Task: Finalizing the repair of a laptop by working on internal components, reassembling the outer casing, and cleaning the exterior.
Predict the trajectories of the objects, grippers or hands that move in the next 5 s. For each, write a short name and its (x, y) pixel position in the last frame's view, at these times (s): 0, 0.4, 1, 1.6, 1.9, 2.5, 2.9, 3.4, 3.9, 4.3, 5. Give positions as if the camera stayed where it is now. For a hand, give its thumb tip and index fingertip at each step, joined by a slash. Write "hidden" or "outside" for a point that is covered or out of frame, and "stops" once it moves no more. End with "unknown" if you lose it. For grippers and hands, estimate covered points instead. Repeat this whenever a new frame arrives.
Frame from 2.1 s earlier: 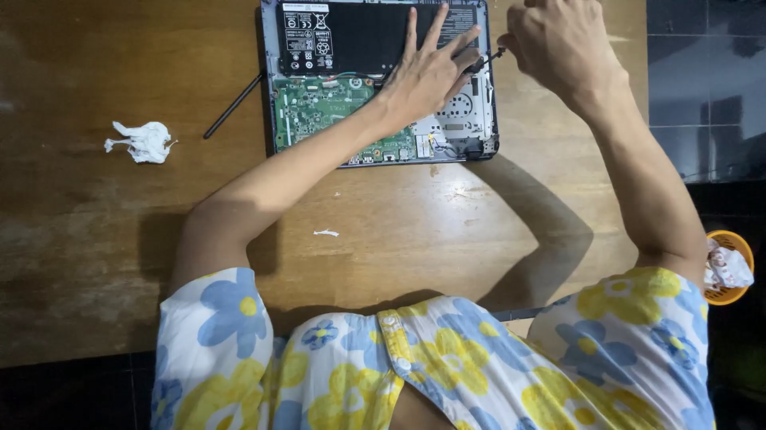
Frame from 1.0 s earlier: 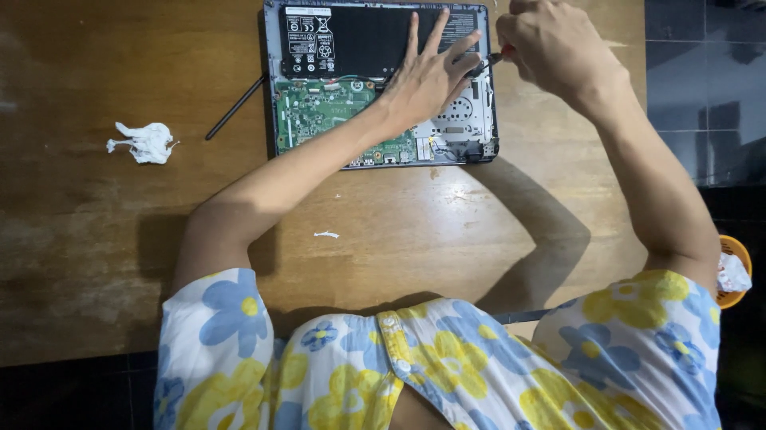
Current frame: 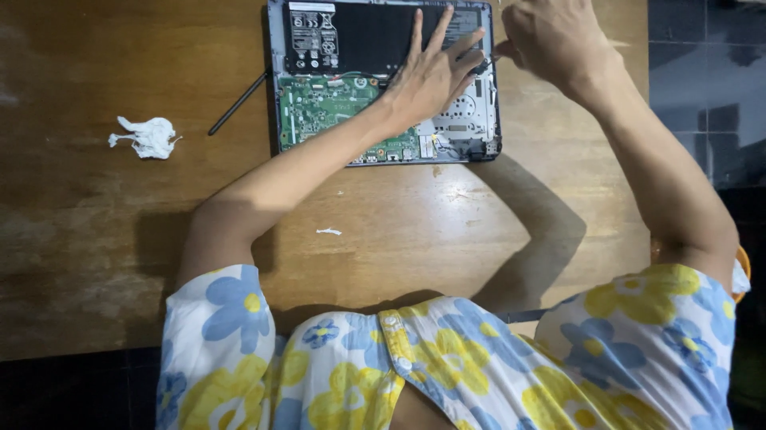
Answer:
left hand: (471, 71)/(485, 57) (470, 72)/(479, 63) (470, 71)/(480, 63) (470, 71)/(482, 57) (472, 71)/(480, 60) (469, 73)/(480, 64) (473, 78)/(461, 83) (472, 70)/(481, 60) (472, 74)/(484, 61) (472, 71)/(479, 65) (471, 71)/(487, 59)
right hand: (499, 49)/(531, 38) (505, 42)/(538, 34) (517, 35)/(521, 42) (496, 45)/(528, 39) (494, 46)/(523, 43) (516, 39)/(527, 39) (513, 53)/(536, 48) (506, 42)/(533, 39) (509, 49)/(537, 38) (506, 51)/(538, 43) (501, 48)/(510, 44)

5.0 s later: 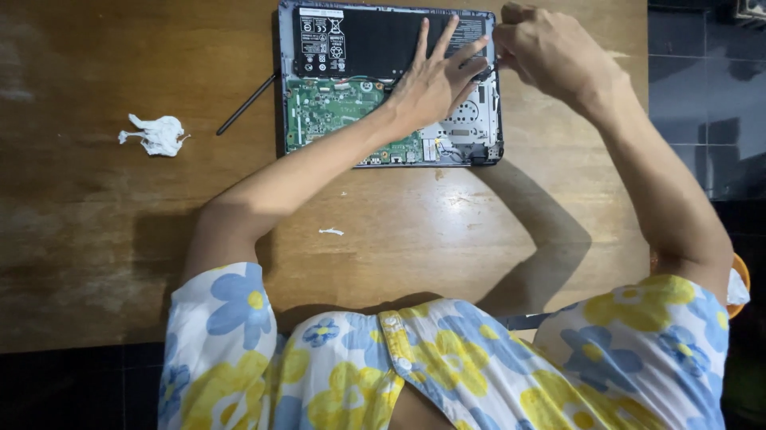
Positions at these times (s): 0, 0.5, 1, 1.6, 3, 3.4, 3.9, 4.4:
red-handled screwdriver: (503, 62) (502, 60) (509, 61) (521, 59) (430, 107) (405, 135) (399, 144) (398, 146)
left hand: (471, 78)/(486, 66) (473, 81)/(484, 67) (474, 82)/(476, 71) (469, 83)/(488, 54) (335, 126)/(345, 115) (371, 136)/(371, 123) (376, 137)/(373, 138) (377, 152)/(376, 141)
right hand: (500, 56)/(508, 52) (501, 55)/(505, 54) (505, 43)/(525, 47) (521, 45)/(530, 45) (429, 108)/(434, 119) (404, 134)/(412, 149) (397, 145)/(408, 155) (399, 135)/(406, 170)

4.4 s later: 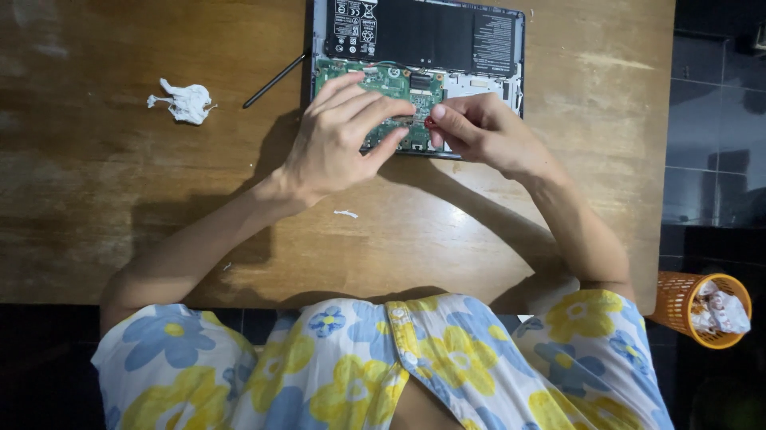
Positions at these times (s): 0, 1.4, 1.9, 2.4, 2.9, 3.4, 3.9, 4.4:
red-handled screwdriver: (430, 123) (430, 123) (433, 123) (429, 126) (441, 114) (448, 117) (458, 114) (474, 109)
left hand: (409, 126)/(410, 114) (404, 115)/(403, 117) (397, 109)/(403, 111) (382, 90)/(388, 93) (386, 106)/(387, 97) (398, 106)/(396, 98) (401, 101)/(398, 90) (410, 113)/(412, 86)
right hand: (432, 110)/(435, 148) (426, 115)/(419, 117) (427, 121)/(423, 121) (427, 131)/(429, 130) (439, 123)/(441, 117) (447, 121)/(449, 117) (459, 117)/(462, 114) (473, 121)/(480, 105)

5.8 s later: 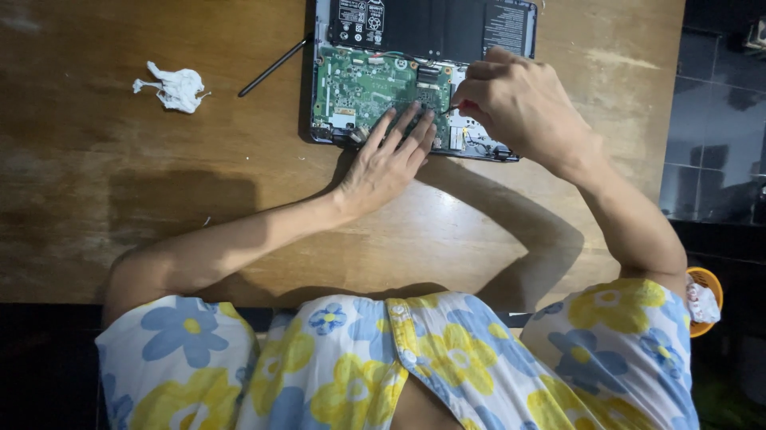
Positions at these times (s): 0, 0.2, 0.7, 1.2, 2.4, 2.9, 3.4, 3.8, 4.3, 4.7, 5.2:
red-handled screwdriver: (463, 105) (463, 99) (468, 94) (461, 98) (460, 105) (462, 98) (472, 96) (472, 101) (465, 122) (458, 129) (456, 135)
left hand: (413, 150)/(434, 126) (407, 149)/(435, 126) (407, 148)/(436, 125) (404, 150)/(435, 126) (406, 149)/(437, 126) (406, 149)/(438, 125) (407, 151)/(437, 125) (405, 149)/(437, 124) (423, 120)/(428, 101) (440, 121)/(438, 118) (435, 126)/(435, 119)
right hand: (457, 102)/(461, 102) (455, 102)/(478, 95) (463, 91)/(496, 94) (474, 91)/(479, 93) (455, 104)/(500, 105) (450, 108)/(478, 92) (464, 103)/(481, 92) (472, 97)/(492, 100) (472, 112)/(469, 129) (465, 119)/(463, 135) (461, 113)/(445, 146)

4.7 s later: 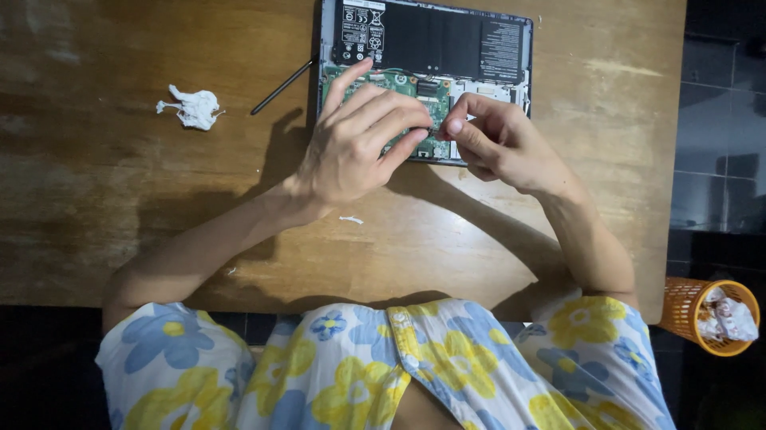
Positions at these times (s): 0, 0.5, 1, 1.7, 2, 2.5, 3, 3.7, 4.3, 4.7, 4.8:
red-handled screwdriver: (446, 133) (445, 138) (442, 140) (439, 134) (438, 143) (452, 135) (451, 137) (460, 139) (436, 135) (428, 136) (428, 136)
left hand: (427, 125)/(425, 122) (422, 129)/(421, 123) (427, 135)/(421, 125) (423, 119)/(415, 125) (418, 128)/(411, 127) (393, 110)/(395, 101) (398, 109)/(398, 106) (403, 175)/(404, 147) (385, 168)/(400, 153) stops
right hand: (452, 122)/(452, 138) (448, 117)/(435, 149) (443, 118)/(435, 150) (442, 113)/(429, 146) (438, 122)/(430, 154) (456, 136)/(455, 140) (451, 138)/(451, 139) (455, 142)/(460, 140) (434, 142)/(443, 136) (433, 134)/(446, 142) (433, 132)/(445, 138)

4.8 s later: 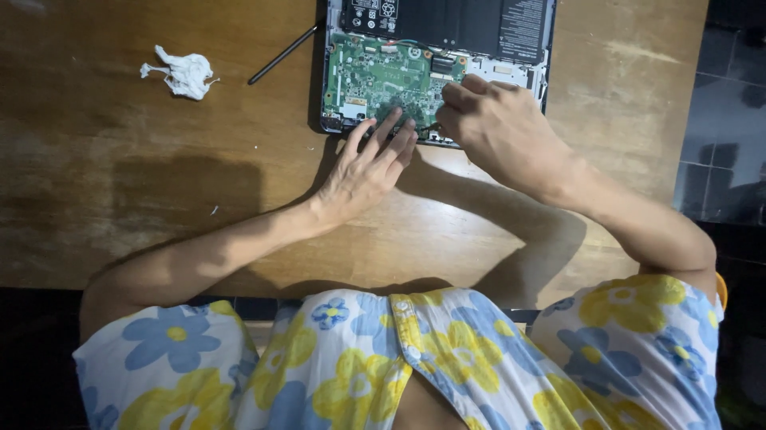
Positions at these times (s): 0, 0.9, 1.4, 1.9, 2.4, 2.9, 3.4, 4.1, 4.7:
red-handled screwdriver: (444, 121) (440, 116) (439, 120) (441, 116) (463, 103) (459, 112) (448, 101) (462, 102) (454, 114)
left hand: (390, 155)/(413, 136) (385, 154)/(413, 135) (386, 155)/(412, 134) (391, 158)/(415, 133) (401, 143)/(399, 114) (439, 112)/(434, 101) (433, 94)/(426, 92) (385, 77)/(391, 64) (403, 84)/(401, 72)
right hand: (450, 117)/(463, 123) (431, 128)/(455, 111) (445, 100)/(453, 114) (453, 99)/(463, 111) (455, 110)/(474, 105) (467, 107)/(456, 130) (451, 104)/(451, 120) (461, 112)/(467, 111) (451, 124)/(456, 121)

